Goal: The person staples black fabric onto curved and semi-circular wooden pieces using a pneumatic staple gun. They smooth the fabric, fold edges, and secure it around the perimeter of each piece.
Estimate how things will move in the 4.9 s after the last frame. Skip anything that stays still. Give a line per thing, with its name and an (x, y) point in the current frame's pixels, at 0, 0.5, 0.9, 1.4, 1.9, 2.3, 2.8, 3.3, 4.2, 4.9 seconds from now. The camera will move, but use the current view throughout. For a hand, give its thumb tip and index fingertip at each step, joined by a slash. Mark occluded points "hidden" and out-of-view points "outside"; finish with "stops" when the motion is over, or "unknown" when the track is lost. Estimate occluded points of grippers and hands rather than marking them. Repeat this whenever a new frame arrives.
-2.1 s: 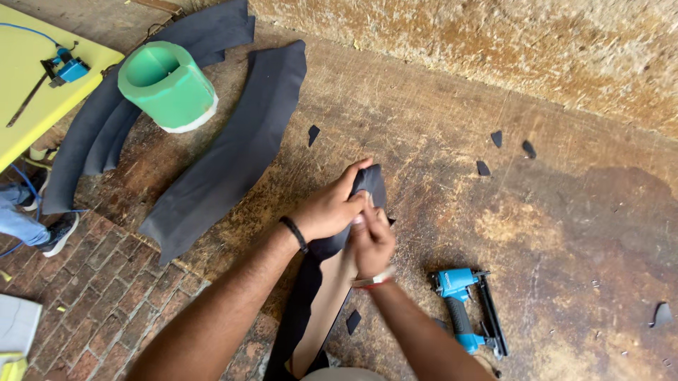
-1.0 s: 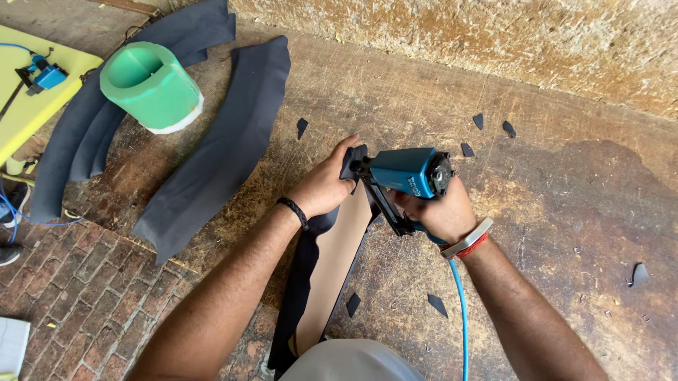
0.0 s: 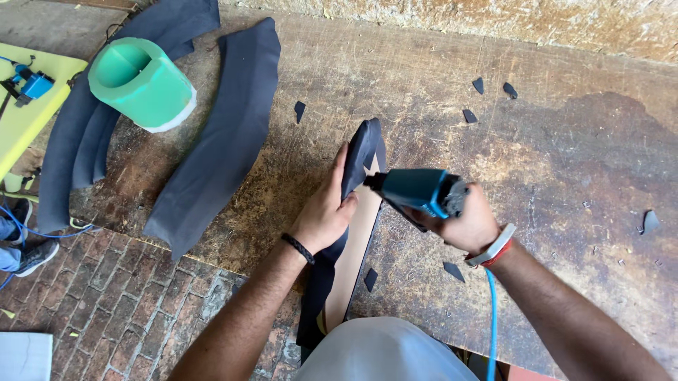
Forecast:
wooden panel covered in black fabric: (344, 235) (351, 236) (352, 237) (359, 222) (367, 222) (370, 227) (382, 214) (350, 250) (367, 260) (368, 247)
blue pneumatic staple gun: (418, 196) (418, 205) (410, 218) (386, 265) (408, 267) (402, 273) (442, 268) (480, 235) (366, 240) (288, 201)
left hand: (352, 201)/(339, 145) (357, 198)/(349, 136) (368, 217)/(346, 146) (344, 213)/(336, 172) (363, 219)/(353, 173) (367, 222)/(359, 173) (352, 258)/(340, 222) (357, 212)/(368, 199) (279, 237)/(284, 243) (295, 235)/(301, 235)
right hand: (410, 215)/(412, 184) (409, 212)/(411, 185) (406, 224)/(411, 202) (390, 262)/(398, 255) (411, 248)/(420, 219) (408, 250)/(418, 230) (428, 256)/(437, 236) (462, 247)/(489, 223) (377, 280)/(388, 254) (289, 218)/(275, 209)

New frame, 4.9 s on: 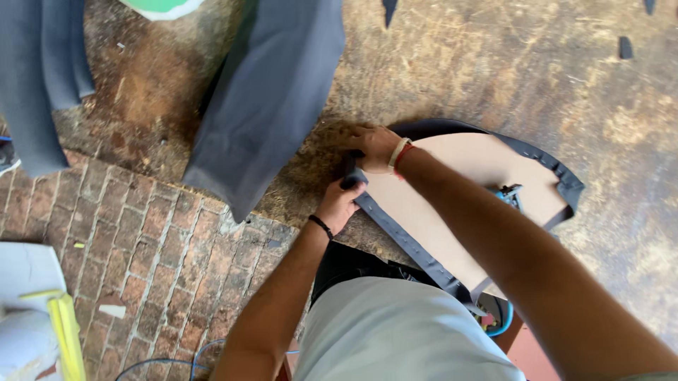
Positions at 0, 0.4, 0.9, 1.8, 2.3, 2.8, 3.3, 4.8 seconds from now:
wooden panel covered in black fabric: (461, 206) (448, 191) (457, 178) (484, 189) (482, 187) (474, 193) (459, 204) (436, 234)
blue pneumatic staple gun: (511, 198) (511, 198) (511, 198) (419, 167) (381, 167) (455, 185) (514, 262) (590, 252)
left hand: (363, 180)/(367, 177) (363, 171)/(357, 157) (353, 161)/(355, 165) (387, 156)/(365, 134) (387, 159)/(362, 131) (387, 163)/(371, 139) (443, 121)/(429, 121) (500, 122)/(509, 141)
right hand: (357, 160)/(338, 146) (364, 159)/(353, 160) (364, 169)/(355, 168) (421, 178)/(427, 178) (396, 176)/(405, 181) (441, 196)/(452, 196) (486, 265)/(492, 272) (531, 156)/(520, 171)

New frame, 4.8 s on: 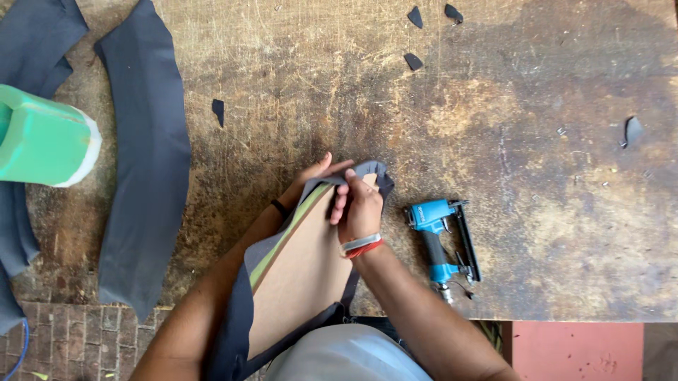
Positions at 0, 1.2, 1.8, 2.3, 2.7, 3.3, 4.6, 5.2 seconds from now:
wooden panel covered in black fabric: (302, 270) (292, 258) (285, 258) (284, 261) (276, 260) stops
blue pneumatic staple gun: (442, 238) (425, 229) (374, 202) (357, 221) (336, 241) (344, 212) (322, 225) (303, 245)
left hand: (324, 154)/(355, 162) (326, 198)/(344, 168) (324, 203)/(342, 167) (315, 183)/(329, 170) (301, 199)/(319, 174) (302, 209)/(328, 173) (281, 216)/(300, 187) (276, 235)/(296, 190)
right hand: (352, 173)/(345, 190) (405, 235)/(421, 233) (368, 213)/(375, 216) (350, 234)/(354, 236) (338, 256)/(341, 255) (347, 226)/(351, 227) (325, 242)/(333, 239) (307, 263)/(316, 259)

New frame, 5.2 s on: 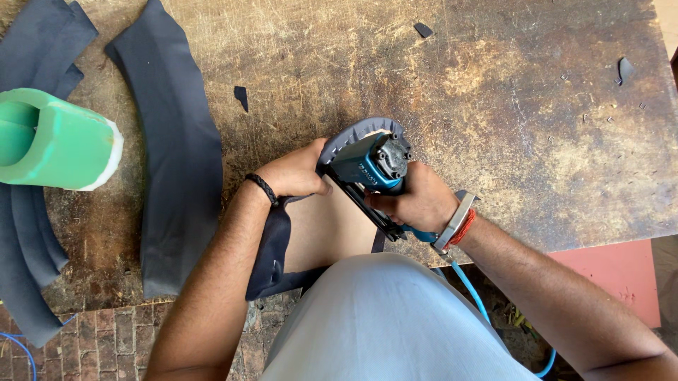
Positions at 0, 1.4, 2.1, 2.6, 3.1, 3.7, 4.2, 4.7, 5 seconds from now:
wooden panel covered in black fabric: (328, 214) (321, 190) (325, 193) (344, 197) (345, 201) (351, 199) (343, 160) (337, 153) (331, 154)
blue pneumatic staple gun: (373, 178) (431, 168) (431, 168) (438, 159) (394, 167) (387, 196) (443, 154) stops
left hand: (327, 191)/(338, 149) (273, 156)/(305, 148) (307, 177)/(313, 156) (320, 199)/(316, 157) (327, 194)/(319, 146) (336, 221)/(323, 170) (312, 144)/(321, 121) (276, 140)/(302, 120) (296, 155)/(286, 126)
right hand: (370, 204)/(376, 201) (293, 178)/(286, 209) (305, 193)/(313, 214) (426, 181)/(444, 150) (403, 196)/(393, 185) (398, 224)/(407, 221) (412, 170)/(424, 137) (304, 154)/(315, 182) (306, 166)/(313, 186)

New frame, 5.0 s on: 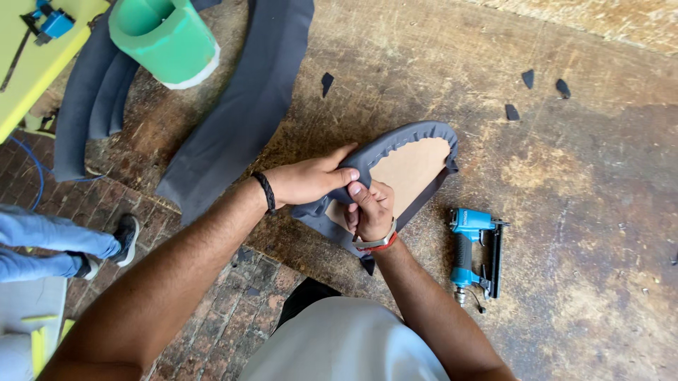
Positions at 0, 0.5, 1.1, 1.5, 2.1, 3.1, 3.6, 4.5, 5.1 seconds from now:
wooden panel covered in black fabric: (383, 188) (389, 195) (387, 196) (390, 199) (396, 202) (393, 198) (389, 197) (370, 189) (392, 107)
blue pneumatic staple gun: (476, 249) (477, 235) (453, 224) (431, 222) (426, 237) (399, 238) (432, 206) (484, 250) (484, 250)
left hand: (354, 173)/(360, 144) (354, 191)/(371, 135) (358, 189)/(377, 133) (356, 195)/(383, 135) (359, 212)/(358, 167) (335, 225)/(348, 157) (333, 226)/(349, 158) (298, 213)/(319, 216) (291, 165)/(279, 143)
right hand: (356, 186)/(352, 206) (443, 246)/(469, 233) (438, 237)/(446, 214) (413, 231)/(420, 208) (406, 249)/(413, 221) (386, 256)/(392, 229) (417, 221)/(421, 199) (404, 225)/(400, 192) (441, 156)/(450, 152)

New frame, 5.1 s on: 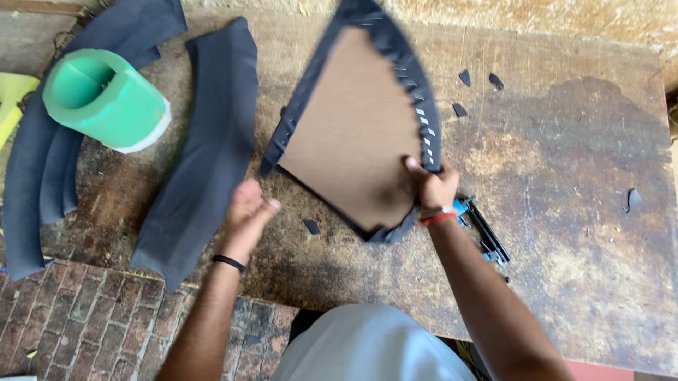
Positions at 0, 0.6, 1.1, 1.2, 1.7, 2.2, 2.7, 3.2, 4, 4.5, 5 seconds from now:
wooden panel covered in black fabric: (355, 127) (355, 181) (334, 217) (319, 220) (324, 255) (333, 277) (330, 273) (334, 280) (349, 271) (359, 261) (356, 262)
blue pneumatic staple gun: (479, 231) (479, 231) (479, 231) (479, 231) (479, 231) (479, 231) (479, 231) (479, 231) (468, 240) (428, 227) (398, 221)
left hand: (272, 202)/(253, 182) (338, 184)/(326, 189) (323, 215)/(307, 219) (309, 217)/(292, 221) (367, 155)/(384, 172) (368, 191)/(385, 200) (339, 192)/(368, 203) (349, 208)/(367, 208) (365, 207)/(366, 204) (379, 209)/(377, 198) (381, 212)/(381, 197)
right hand: (410, 162)/(417, 157) (380, 217)/(383, 218) (368, 145)/(394, 114) (359, 140)/(382, 115) (374, 174)/(405, 164) (336, 205)/(344, 202) (330, 223)/(336, 223) (355, 218)/(359, 218) (448, 250)/(482, 238) (425, 260)/(429, 253) (402, 252)/(414, 256)

